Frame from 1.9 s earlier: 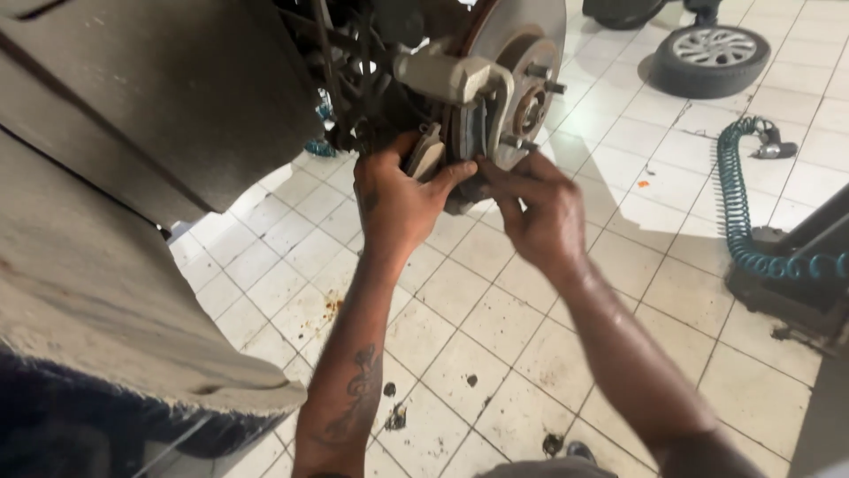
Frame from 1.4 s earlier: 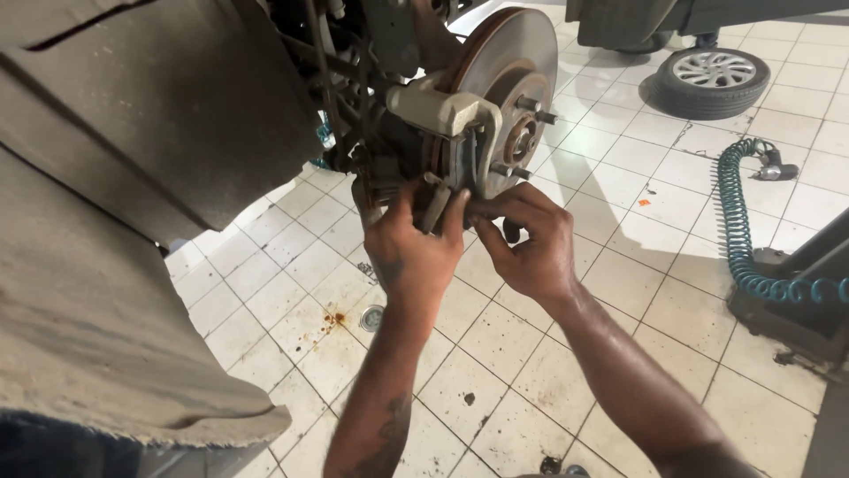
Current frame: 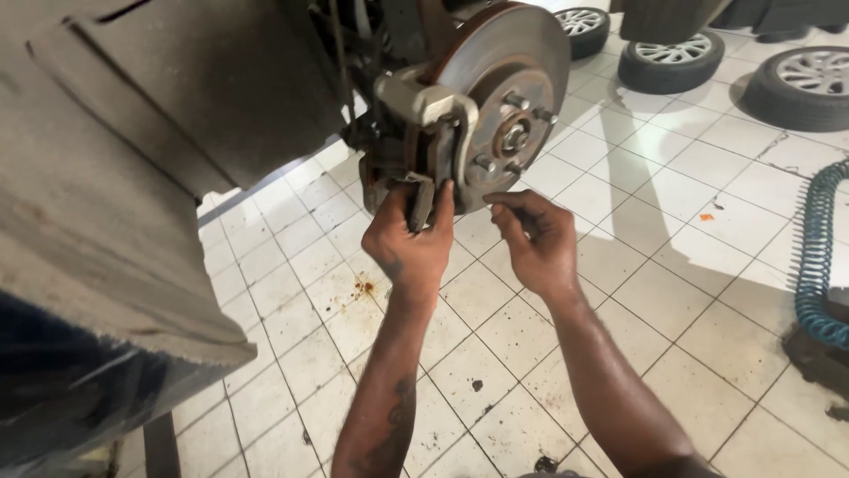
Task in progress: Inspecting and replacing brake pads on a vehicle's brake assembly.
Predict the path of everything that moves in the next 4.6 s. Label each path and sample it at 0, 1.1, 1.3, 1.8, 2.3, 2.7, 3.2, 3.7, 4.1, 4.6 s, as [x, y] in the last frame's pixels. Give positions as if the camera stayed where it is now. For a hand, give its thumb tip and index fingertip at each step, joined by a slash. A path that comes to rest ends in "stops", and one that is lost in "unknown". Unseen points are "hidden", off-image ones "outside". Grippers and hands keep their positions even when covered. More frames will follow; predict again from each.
brake pad with grey-blue backing: [444, 154] [452, 152] [457, 151] [458, 159] [456, 163] [443, 145] [440, 136] [437, 144] [448, 154] [448, 154]
brake pad with slotted lining: [421, 203] [400, 199] [402, 188] [406, 190] [406, 178] [396, 175] [394, 165] [397, 165] [367, 193] [383, 146]
left hand: [446, 183]/[426, 191] [449, 201]/[412, 184] [449, 202]/[417, 174] [447, 204]/[414, 177] [453, 204]/[427, 172] [435, 193]/[406, 170] [434, 179]/[402, 164] [441, 182]/[410, 165] [367, 146]/[380, 146] [363, 122]/[381, 115]
right hand: [497, 209]/[490, 201] [446, 173]/[462, 149] [446, 171]/[462, 149] [449, 179]/[462, 159] [445, 183]/[466, 169] [440, 198]/[449, 176] [428, 223]/[440, 165] [426, 208]/[448, 131] [511, 214]/[515, 149] [579, 320]/[577, 280]

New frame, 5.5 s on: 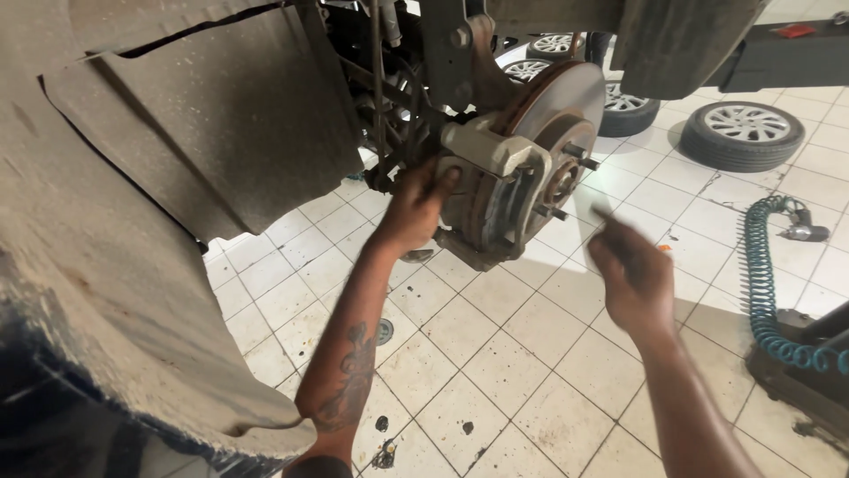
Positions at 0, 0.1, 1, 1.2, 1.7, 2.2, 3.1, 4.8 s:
brake pad with slotted lining: [455, 193] [455, 196] [476, 196] [475, 194] [480, 187] [477, 194] [469, 185] hidden
small orange grease packet: [793, 31] [793, 31] hidden hidden hidden hidden hidden [762, 125]
left hand: [457, 170]/[468, 165] [457, 171]/[469, 163] [467, 198]/[478, 184] [469, 202]/[478, 184] [471, 188]/[471, 174] [472, 187]/[476, 176] [517, 207]/[487, 182] unknown
right hand: [590, 249]/[590, 216] [597, 197]/[605, 165] [579, 162]/[604, 101] [575, 158]/[602, 95] [574, 150]/[604, 94] [570, 163]/[599, 105] [577, 139]/[599, 88] [771, 124]/[789, 108]

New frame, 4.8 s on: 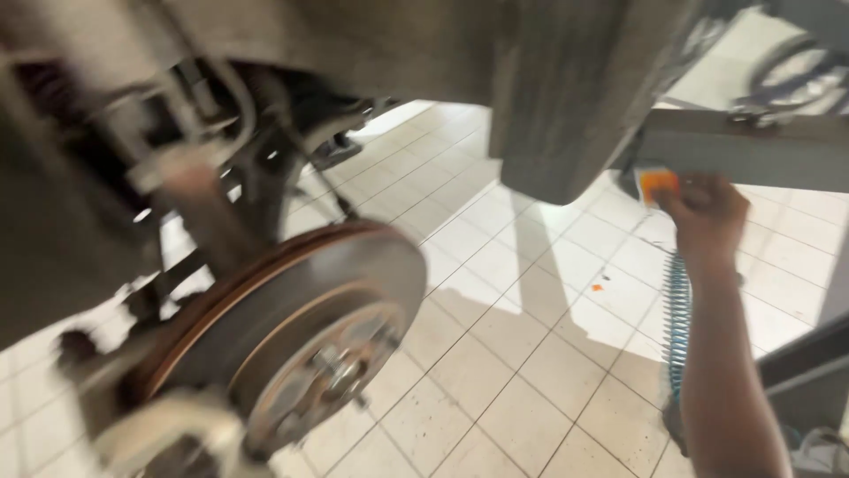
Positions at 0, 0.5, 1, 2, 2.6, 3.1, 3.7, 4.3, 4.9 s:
small orange grease packet: [657, 185] outside outside outside outside outside outside outside outside
right hand: [661, 188]/[682, 171] [329, 374]/[324, 363] [191, 455]/[204, 434] outside [162, 382]/[230, 273] [158, 425]/[165, 384] outside outside/[191, 476] [166, 405]/[216, 302]

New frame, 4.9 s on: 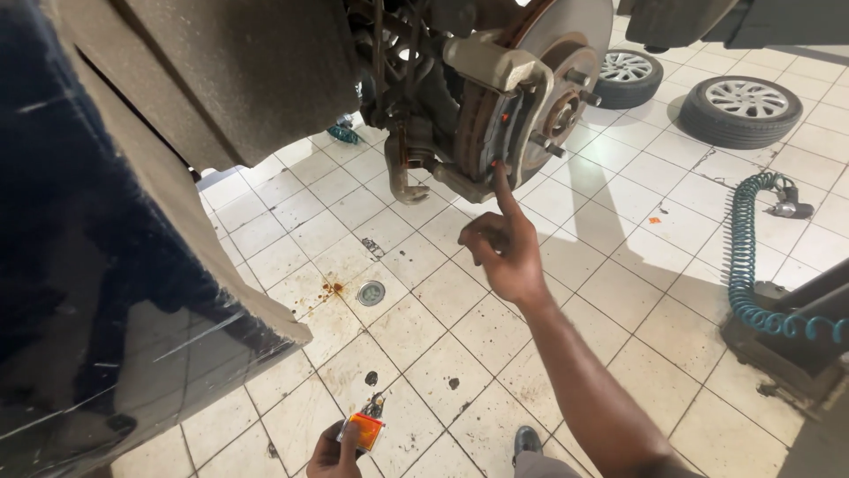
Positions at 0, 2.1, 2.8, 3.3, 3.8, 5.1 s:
small orange grease packet: [363, 430] hidden hidden outside stops
grey metal brake caliper: [407, 159] [407, 159] [341, 187] [266, 133] [310, 53] [335, 123]
left hand: [354, 425]/[352, 423] [377, 297]/[388, 287] [344, 256]/[350, 253] [265, 155]/[271, 132] [277, 36]/[309, 40] [286, 103]/[308, 87]
right hand: [471, 235]/[503, 163] [665, 226]/[642, 203] [339, 254]/[317, 217] [255, 160]/[255, 44] [302, 11]/outside [321, 55]/[325, 13]

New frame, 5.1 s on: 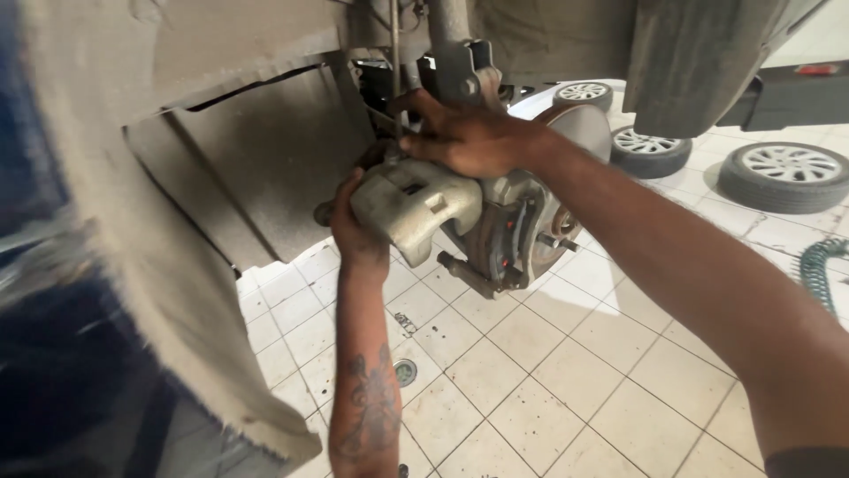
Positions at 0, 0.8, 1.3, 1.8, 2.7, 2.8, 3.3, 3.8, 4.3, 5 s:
grey metal brake caliper: [413, 202] [426, 250] [428, 246] [403, 267] [415, 238] [429, 226] [474, 237] [488, 205] [500, 207] [468, 239]
left hand: [354, 182]/[371, 165] [373, 238]/[391, 216] [397, 241]/[398, 228] [363, 208]/[380, 205] [365, 239]/[392, 239] [385, 236]/[407, 235] [412, 222]/[435, 217] [415, 248]/[424, 227] [424, 248]/[432, 227] [466, 260]/[440, 228]
right hand: [400, 143]/[397, 105] [381, 176]/[397, 105] [391, 200]/[389, 132] [380, 199]/[358, 143] [365, 170]/[356, 127] [375, 155]/[369, 107] [345, 191]/[346, 136] [345, 254]/[324, 182] [342, 253]/[323, 169] [572, 246]/[563, 223]

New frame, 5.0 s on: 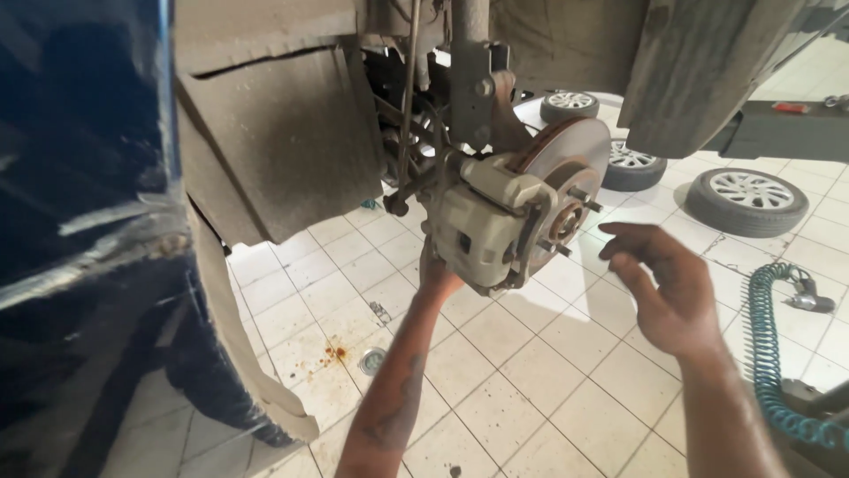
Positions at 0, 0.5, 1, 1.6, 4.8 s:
grey metal brake caliper: [475, 235] [480, 231] [487, 230] [495, 218] [450, 250]
left hand: [479, 258]/[454, 223] [417, 244]/[416, 238] [428, 235]/[436, 233] [422, 244]/[435, 230] [429, 257]/[430, 235]
right hand: [619, 256]/[608, 231] [632, 297]/[632, 263] [607, 294]/[607, 262] [402, 255]/[382, 209] unknown

